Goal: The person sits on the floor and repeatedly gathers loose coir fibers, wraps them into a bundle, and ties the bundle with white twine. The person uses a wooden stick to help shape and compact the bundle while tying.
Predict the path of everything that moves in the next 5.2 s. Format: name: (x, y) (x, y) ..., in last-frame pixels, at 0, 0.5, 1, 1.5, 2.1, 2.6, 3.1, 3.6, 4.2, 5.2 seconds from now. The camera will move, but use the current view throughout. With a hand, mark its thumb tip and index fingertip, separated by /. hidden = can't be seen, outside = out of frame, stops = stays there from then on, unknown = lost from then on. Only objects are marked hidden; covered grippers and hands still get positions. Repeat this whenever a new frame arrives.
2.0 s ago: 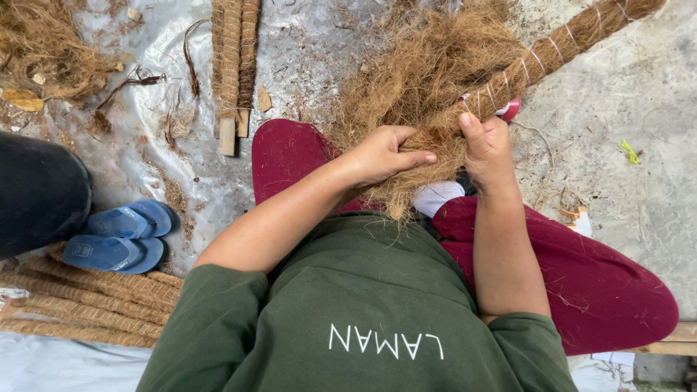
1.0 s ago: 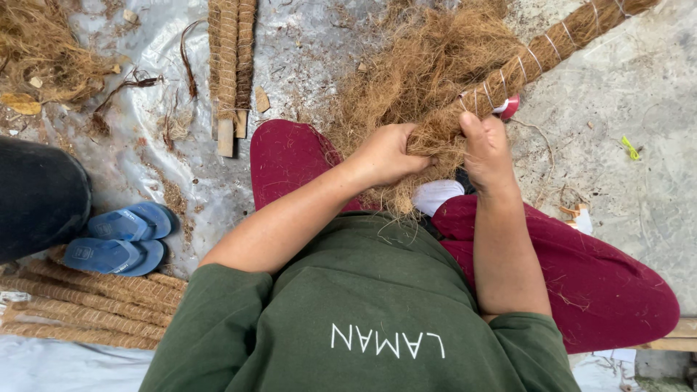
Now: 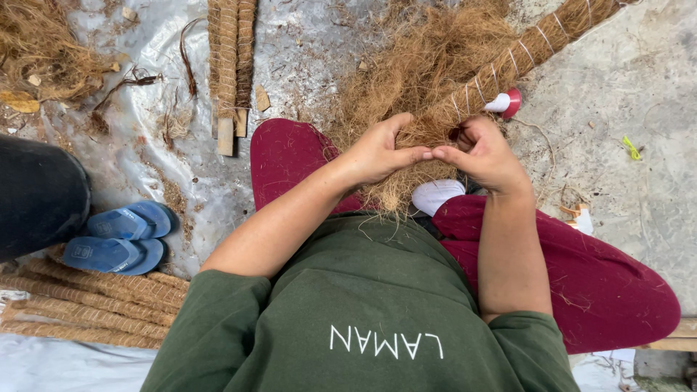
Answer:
coir-wrapped wooden pole: (490, 83) (497, 87) (493, 85) (470, 82) (474, 87) (473, 88) (478, 88) (477, 89) (473, 90) (469, 91)
left hand: (432, 153)/(414, 114) (433, 162)/(440, 128) (435, 155)/(436, 133) (429, 143)/(413, 128) (422, 144)/(403, 127) (376, 95)/(398, 113) (393, 133)/(404, 142) (397, 133)/(412, 121) (393, 158)/(393, 140) (376, 132)/(382, 147)
right hand: (438, 153)/(437, 134) (445, 146)/(439, 121) (444, 135)/(449, 115) (466, 124)/(480, 127) (414, 136)/(424, 132) (414, 137)/(428, 141) (411, 140)/(421, 143) (416, 140)/(422, 141) (417, 135)/(422, 131) (417, 136)/(432, 153)

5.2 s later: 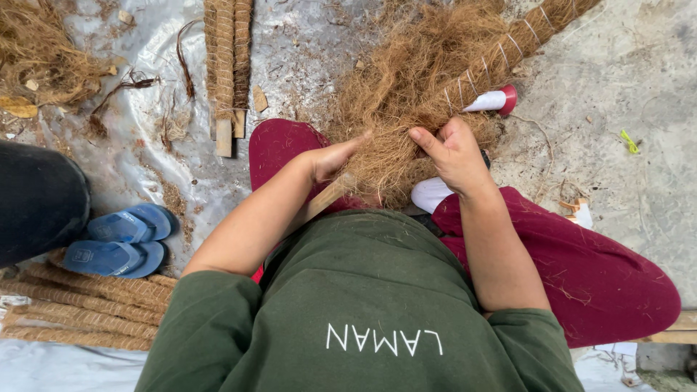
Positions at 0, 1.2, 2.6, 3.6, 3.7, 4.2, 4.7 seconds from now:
coir-wrapped wooden pole: (466, 88) (466, 88) (467, 89) (467, 88) (468, 89) (450, 85) (441, 85)
left hand: (374, 131)/(380, 146) (378, 136)/(396, 130) (393, 171)/(402, 158) (392, 129)/(394, 134) (396, 132)/(404, 138) (392, 129)/(395, 139) (392, 125)/(387, 123)
right hand: (414, 133)/(430, 150) (412, 135)/(420, 150) (410, 133)/(423, 141) (400, 155)/(407, 126) (397, 146)/(403, 124) (428, 134)/(434, 121) (456, 129)/(450, 148)

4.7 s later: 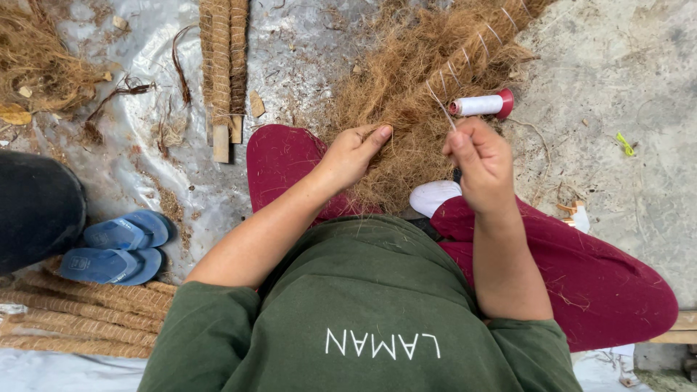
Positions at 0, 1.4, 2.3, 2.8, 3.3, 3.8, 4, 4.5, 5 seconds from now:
coir-wrapped wooden pole: (438, 89) (482, 109) (482, 108) (480, 105) (465, 96) (447, 77) (460, 85) (485, 105) (484, 117)
white twine strand: (443, 110) (456, 124) (470, 114) (467, 112) (457, 104) (453, 104) (465, 91) (460, 122) (468, 132)
left hand: (389, 129)/(384, 127) (405, 150)/(411, 167) (414, 139)/(418, 143) (433, 181)/(404, 136) (405, 165)/(412, 129) (406, 139)/(394, 105) (424, 147)/(430, 140) (409, 161)/(423, 199) (414, 163)/(425, 168)
right hand: (453, 134)/(447, 153) (438, 119)/(412, 122) (473, 132)/(434, 136) (473, 120)/(440, 121) (458, 114)/(442, 115) (466, 138)/(467, 170) (492, 124)/(487, 156) (467, 140)/(455, 115) (474, 145)/(444, 136)

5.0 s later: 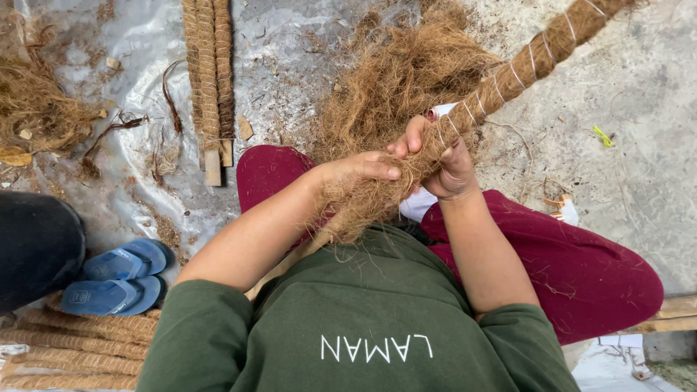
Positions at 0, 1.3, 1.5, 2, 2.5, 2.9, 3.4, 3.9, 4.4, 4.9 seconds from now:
coir-wrapped wooden pole: (457, 122) (424, 91) (439, 100) (458, 113) (453, 106) (442, 91) (447, 87) (453, 90) (459, 94) (442, 88)
white twine strand: (441, 137) (419, 105) (426, 120) (431, 132) (428, 131) (420, 112) (422, 115) (422, 113) (428, 114) (415, 114)
left hand: (397, 171)/(410, 175) (382, 134)/(389, 120) (381, 145)/(399, 145) (390, 152)/(403, 161) (405, 181)/(397, 134) (405, 160)/(381, 130) (406, 165)/(374, 120) (407, 159)/(377, 145) (403, 141)/(390, 136) (409, 139)/(394, 103)
right hand: (448, 149)/(420, 143) (441, 124)/(444, 151) (432, 125)/(432, 131) (436, 138)/(412, 134) (433, 137)/(417, 122) (438, 126)/(434, 136) (408, 139)/(424, 141) (409, 131)/(426, 142) (414, 141)/(412, 131) (411, 145)/(425, 149)

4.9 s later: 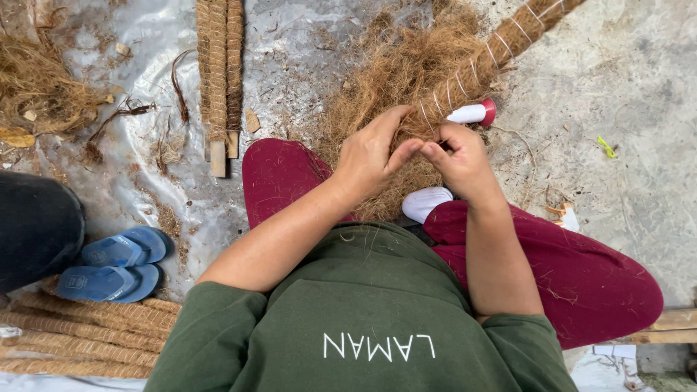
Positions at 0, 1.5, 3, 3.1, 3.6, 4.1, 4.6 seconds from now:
coir-wrapped wooden pole: (454, 91) (483, 111) (436, 86) (446, 91) (471, 116) (451, 105) (402, 89)
white twine strand: (425, 115) (456, 133) (424, 110) (425, 113) (440, 142) (418, 130) (399, 118)
left hand: (419, 140)/(405, 104) (450, 164)/(457, 134) (413, 145)/(414, 120) (414, 154)/(424, 129) (404, 174)/(418, 181) (405, 157)/(412, 154) (384, 126)/(385, 114)
right hand: (420, 146)/(432, 150) (460, 137)/(451, 127) (434, 133)/(440, 157) (436, 132)/(440, 151) (437, 148)/(430, 139) (425, 134)/(424, 137) (415, 146)/(430, 166)

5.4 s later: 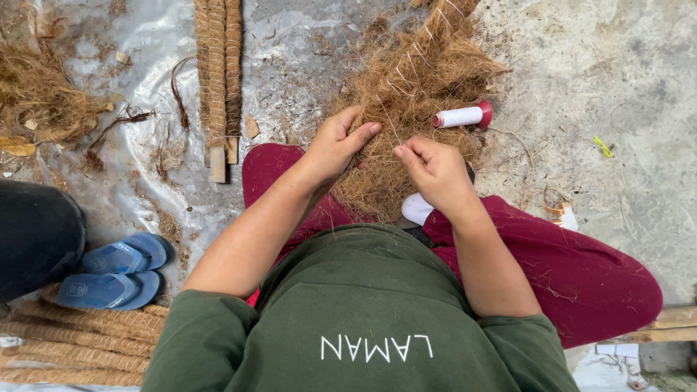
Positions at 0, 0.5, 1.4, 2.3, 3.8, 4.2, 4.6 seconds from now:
coir-wrapped wooden pole: (396, 90) (426, 111) (470, 137) (448, 107) (460, 131) (476, 111) (454, 114)
white twine strand: (390, 122) (399, 138) (436, 163) (420, 134) (416, 167) (436, 130) (419, 134)
left hand: (376, 127)/(379, 117) (384, 151)/(393, 164) (410, 162)/(415, 200) (399, 169)/(393, 140) (382, 177)/(410, 165) (416, 155)/(428, 144) (402, 169)/(415, 143)
right hand: (401, 149)/(403, 158) (412, 141)/(412, 153) (436, 160)/(421, 156) (426, 137)/(418, 133) (427, 171)/(416, 151) (439, 142)/(441, 136) (428, 140)/(427, 142)

